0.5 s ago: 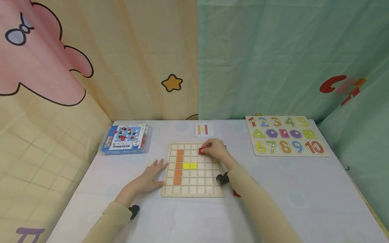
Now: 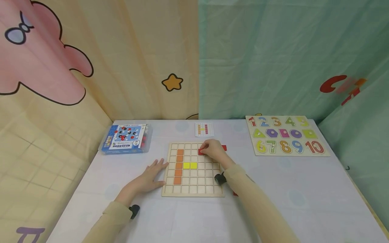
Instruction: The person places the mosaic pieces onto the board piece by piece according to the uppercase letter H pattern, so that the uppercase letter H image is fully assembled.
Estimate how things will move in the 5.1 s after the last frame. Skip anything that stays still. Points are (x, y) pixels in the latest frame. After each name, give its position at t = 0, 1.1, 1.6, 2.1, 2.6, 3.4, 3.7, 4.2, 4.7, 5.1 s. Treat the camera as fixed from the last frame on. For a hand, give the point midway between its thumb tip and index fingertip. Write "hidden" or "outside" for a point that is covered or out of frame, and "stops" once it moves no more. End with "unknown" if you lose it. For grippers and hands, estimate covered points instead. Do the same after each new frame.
red square mosaic tile: (246, 195) (246, 195) (246, 195) (246, 194) (247, 194) (227, 172) (211, 157) (200, 156) stops
right hand: (199, 151) (216, 157) (239, 187) (242, 195) (245, 198) (225, 173) (209, 159) (198, 156) stops

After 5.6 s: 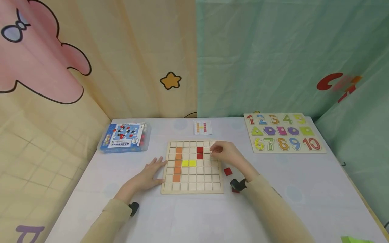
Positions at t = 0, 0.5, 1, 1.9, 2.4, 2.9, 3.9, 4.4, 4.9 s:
red square mosaic tile: (235, 191) (235, 191) (235, 191) (235, 188) (236, 189) (228, 179) (201, 159) (200, 161) (200, 163)
right hand: (210, 154) (227, 167) (231, 182) (233, 190) (234, 193) (226, 182) (199, 159) (198, 161) (198, 163)

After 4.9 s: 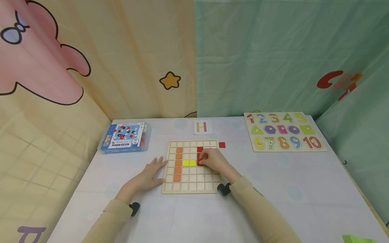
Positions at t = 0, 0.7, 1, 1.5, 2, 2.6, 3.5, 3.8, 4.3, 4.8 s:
red square mosaic tile: (228, 171) (228, 171) (228, 171) (228, 171) (228, 171) (229, 171) (211, 163) (202, 165) (200, 169) (200, 170)
right hand: (198, 163) (199, 162) (210, 156) (228, 167) (228, 171) (228, 174) (210, 163) (201, 165) (198, 169) (199, 170)

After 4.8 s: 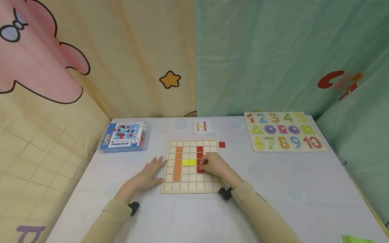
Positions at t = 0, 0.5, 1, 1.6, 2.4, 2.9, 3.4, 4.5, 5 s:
red square mosaic tile: (222, 144) (222, 144) (222, 144) (222, 145) (224, 144) (213, 158) (202, 173) (200, 177) hidden
right hand: (198, 170) (202, 163) (222, 142) (222, 143) (223, 146) (213, 158) (200, 175) (198, 178) unknown

